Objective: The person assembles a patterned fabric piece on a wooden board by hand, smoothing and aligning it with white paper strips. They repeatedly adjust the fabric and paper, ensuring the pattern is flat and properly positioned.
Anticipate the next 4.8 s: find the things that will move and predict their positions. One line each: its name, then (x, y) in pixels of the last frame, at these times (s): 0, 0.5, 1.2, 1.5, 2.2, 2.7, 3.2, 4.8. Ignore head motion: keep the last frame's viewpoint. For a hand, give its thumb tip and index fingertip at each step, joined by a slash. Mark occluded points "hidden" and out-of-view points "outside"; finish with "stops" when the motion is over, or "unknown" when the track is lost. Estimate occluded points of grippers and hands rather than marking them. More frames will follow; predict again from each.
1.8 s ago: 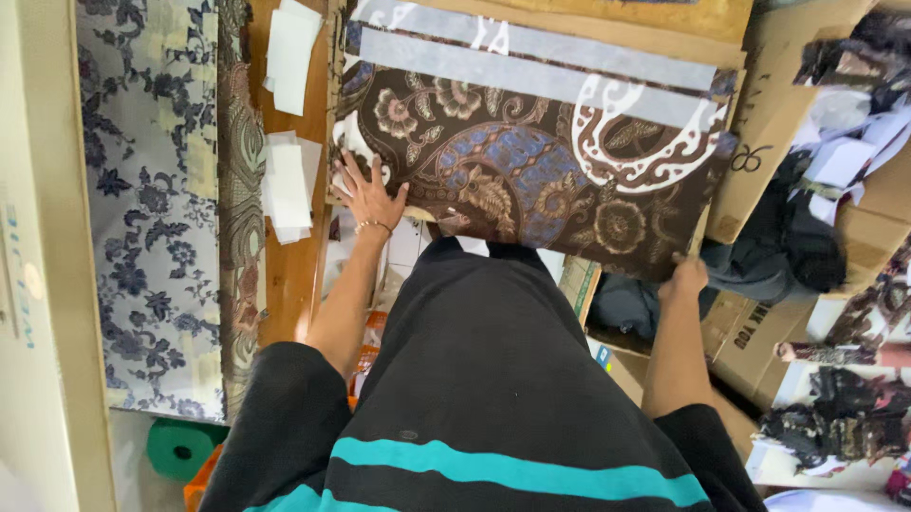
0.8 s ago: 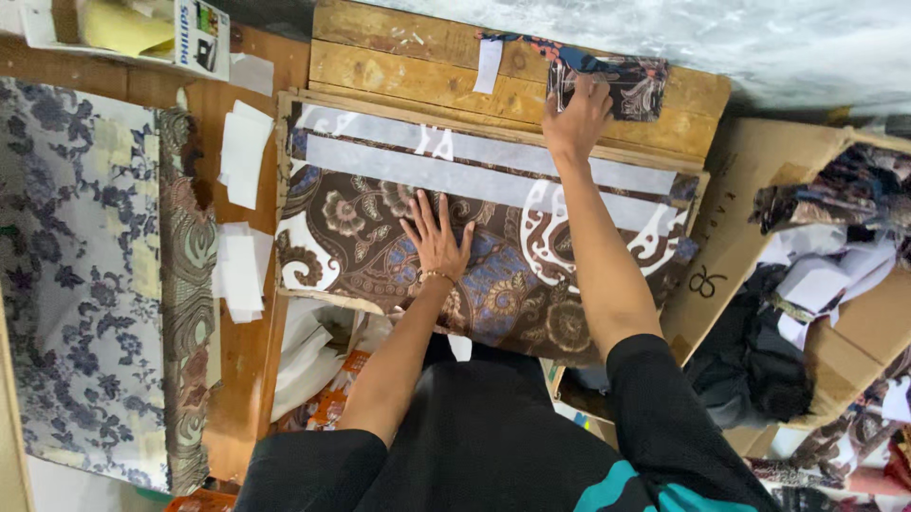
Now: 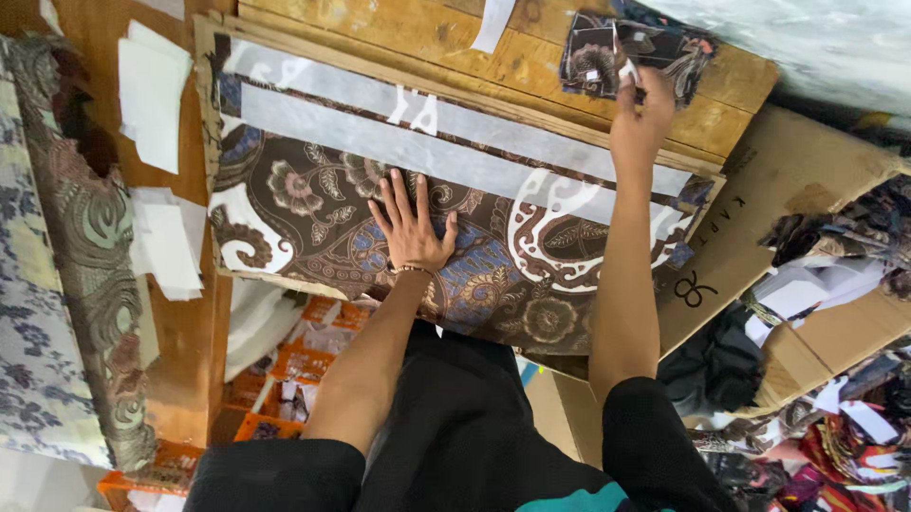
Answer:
dark brown leaf-patterned fabric piece: (633, 60) (642, 51) (643, 52) (635, 68) (632, 70) (708, 88) (675, 125) (440, 63)
right hand: (625, 81)/(626, 66) (581, 73)/(604, 68) (614, 72)/(619, 69) (607, 77)/(609, 70) (606, 70)/(612, 65) (738, 108)/(740, 91) (728, 121)/(712, 108) unknown

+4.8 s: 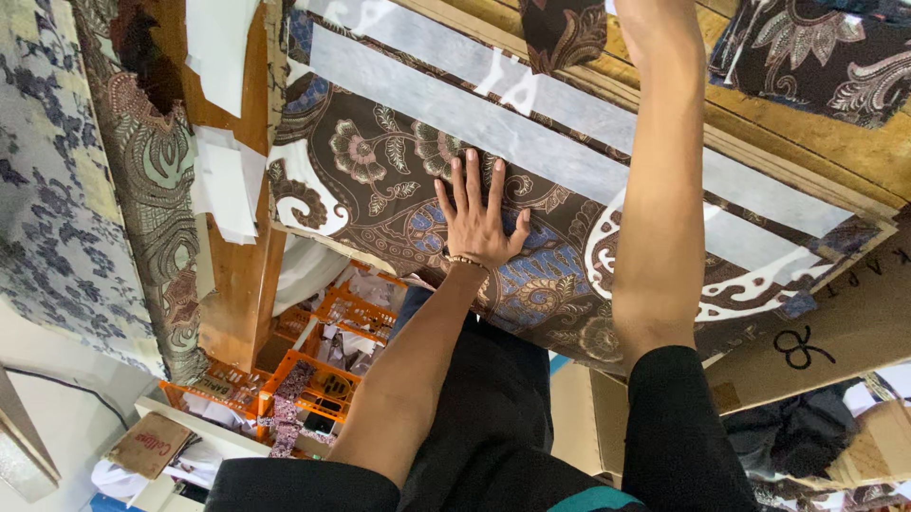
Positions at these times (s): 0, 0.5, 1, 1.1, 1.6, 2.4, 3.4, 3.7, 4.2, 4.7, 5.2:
dark brown flower-patterned fabric piece: (814, 57) (814, 57) (814, 57) (814, 57) (826, 96) (905, 141) (607, 74) (600, 53) (615, 15) outside outside

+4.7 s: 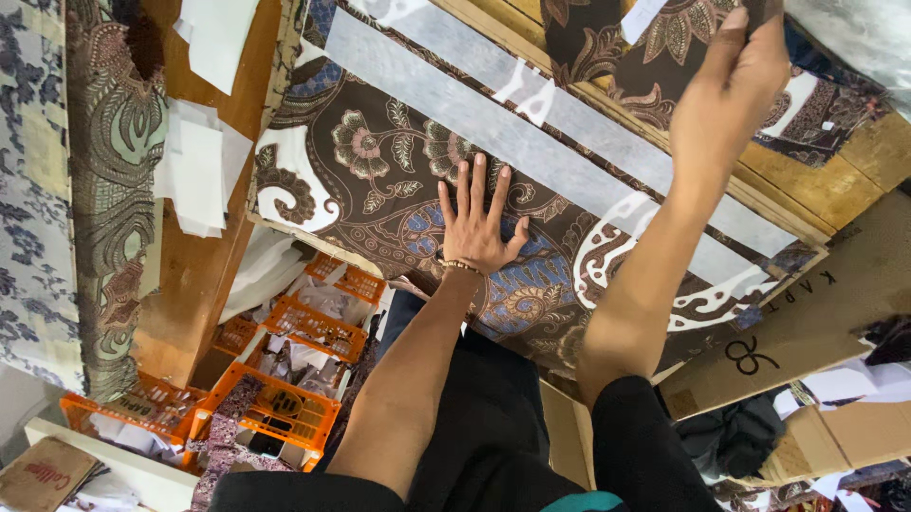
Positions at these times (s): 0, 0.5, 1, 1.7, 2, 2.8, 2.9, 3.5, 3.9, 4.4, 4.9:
dark brown flower-patterned fabric piece: (676, 36) (598, 4) (574, 48) stops
small brown fabric piece with white swirl: (811, 111) (811, 111) (811, 111) (797, 108) (818, 142) (599, 219) (581, 233) (569, 251) (571, 264) (571, 274) (573, 258)
left hand: (523, 218)/(504, 166) (528, 219)/(508, 165) (521, 217)/(500, 167) (520, 218)/(500, 168) (517, 217)/(496, 167) (515, 217)/(493, 165) (516, 217)/(492, 164) (514, 212)/(494, 165) (509, 214)/(489, 171) (505, 212)/(483, 166) (505, 213)/(482, 168)
right hand: (742, 15)/outside outside (760, 99)/(784, 88) (783, 111)/(785, 137) (826, 157)/(845, 159) (587, 247)/(580, 241) (559, 263)/(551, 251) (556, 298)/(554, 272) (580, 302)/(578, 303) (588, 311)/(607, 312) (564, 270)/(571, 268)

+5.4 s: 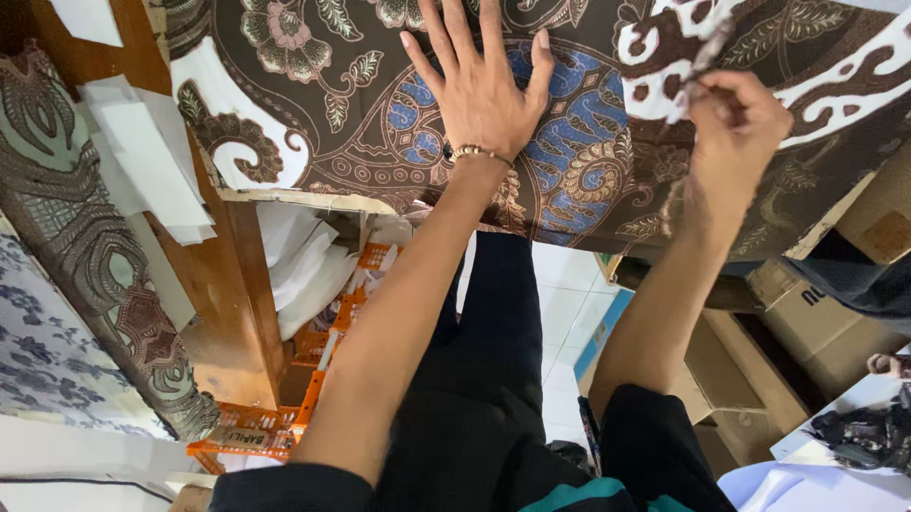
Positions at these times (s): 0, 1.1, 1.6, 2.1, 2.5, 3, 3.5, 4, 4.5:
small brown fabric piece with white swirl: (705, 71) (399, 93) outside outside outside outside outside outside outside
left hand: (539, 42)/outside (372, 88)/(393, 78) outside/(338, 2) outside outside outside outside (208, 188)/(194, 191) (212, 200)/(206, 198)
right hand: (705, 95)/(699, 88) (440, 130)/(436, 101) outside outside outside outside outside outside outside

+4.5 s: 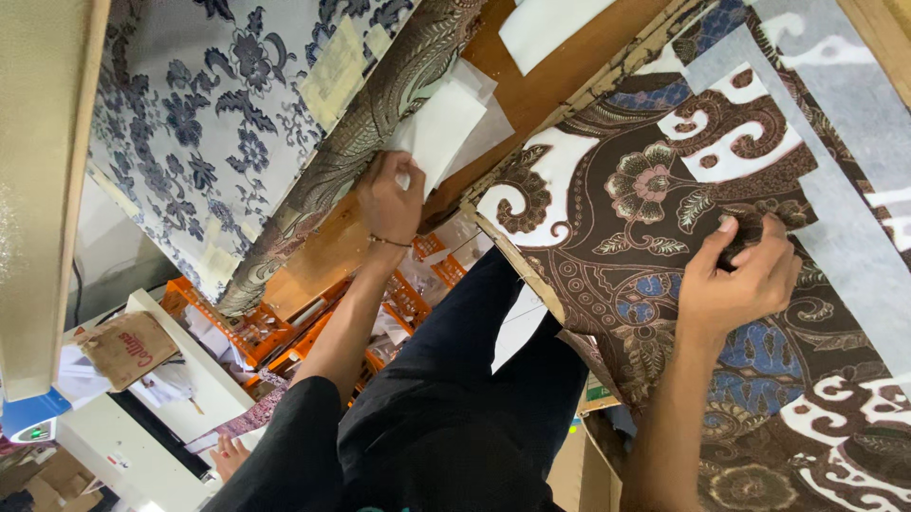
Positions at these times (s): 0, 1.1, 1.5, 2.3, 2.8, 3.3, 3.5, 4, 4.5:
small brown fabric piece with white swirl: (740, 142) (756, 187) stops
white notched paper strip: (438, 131) (589, 250) (643, 271) (645, 278) (802, 379) (758, 229) (784, 211) (794, 203) (821, 222)
white notched paper strip: hidden hidden hidden (601, 261) (660, 262) stops
left hand: (413, 165)/(410, 160) (534, 229)/(543, 222) (574, 258)/(567, 233) (566, 241)/(561, 227) (616, 282)/(618, 255) (700, 205)/(711, 130) (717, 175)/(734, 118) (715, 151)/(699, 137) (704, 155)/(697, 119)
right hand: (737, 229)/(759, 223) (595, 263)/(601, 241) (715, 303)/(676, 277) (698, 324)/(678, 321) (770, 417)/(793, 405) (751, 297)/(756, 304) (760, 274)/(790, 288) (744, 274)/(825, 268) (751, 284)/(833, 276)

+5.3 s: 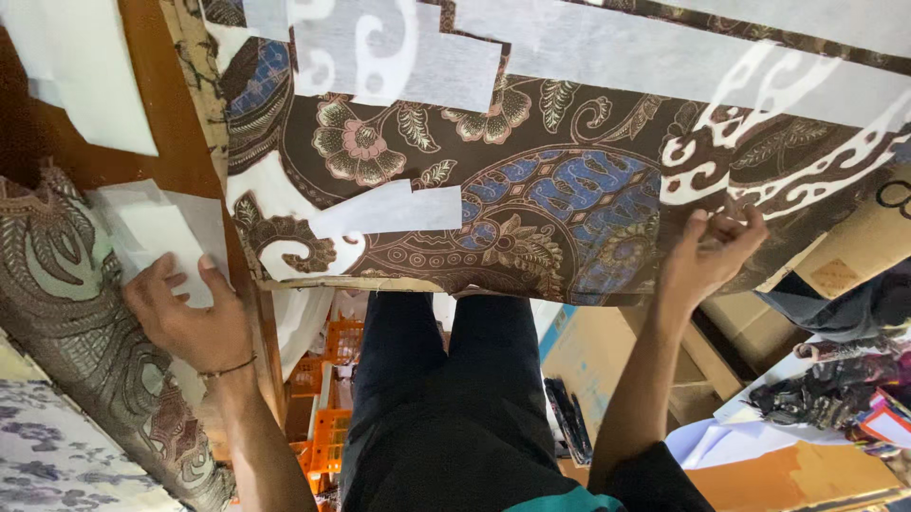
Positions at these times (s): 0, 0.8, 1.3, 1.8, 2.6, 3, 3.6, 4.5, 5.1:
small brown fabric piece with white swirl: (695, 192) (460, 259) (395, 135) (398, 113) (410, 91) stops
white notched paper strip: (387, 210) (387, 210) (387, 210) (387, 210) (379, 219) (401, 111) (397, 90) (377, 72) (377, 72)
left hand: (203, 268)/(174, 262) (460, 289)/(465, 152) (355, 126)/(317, 92) (334, 98)/(302, 93) (371, 242)/(352, 217) (343, 118)/(308, 80) (333, 109)/(274, 67) (537, 124)/(508, 98) (673, 96)/(666, 61)
right hand: (695, 216)/(736, 202) (496, 290)/(492, 268) (471, 135)/(490, 106) (464, 128)/(492, 104) (409, 235)/(411, 213) (469, 115)/(492, 76) (488, 92)/(513, 66) unknown

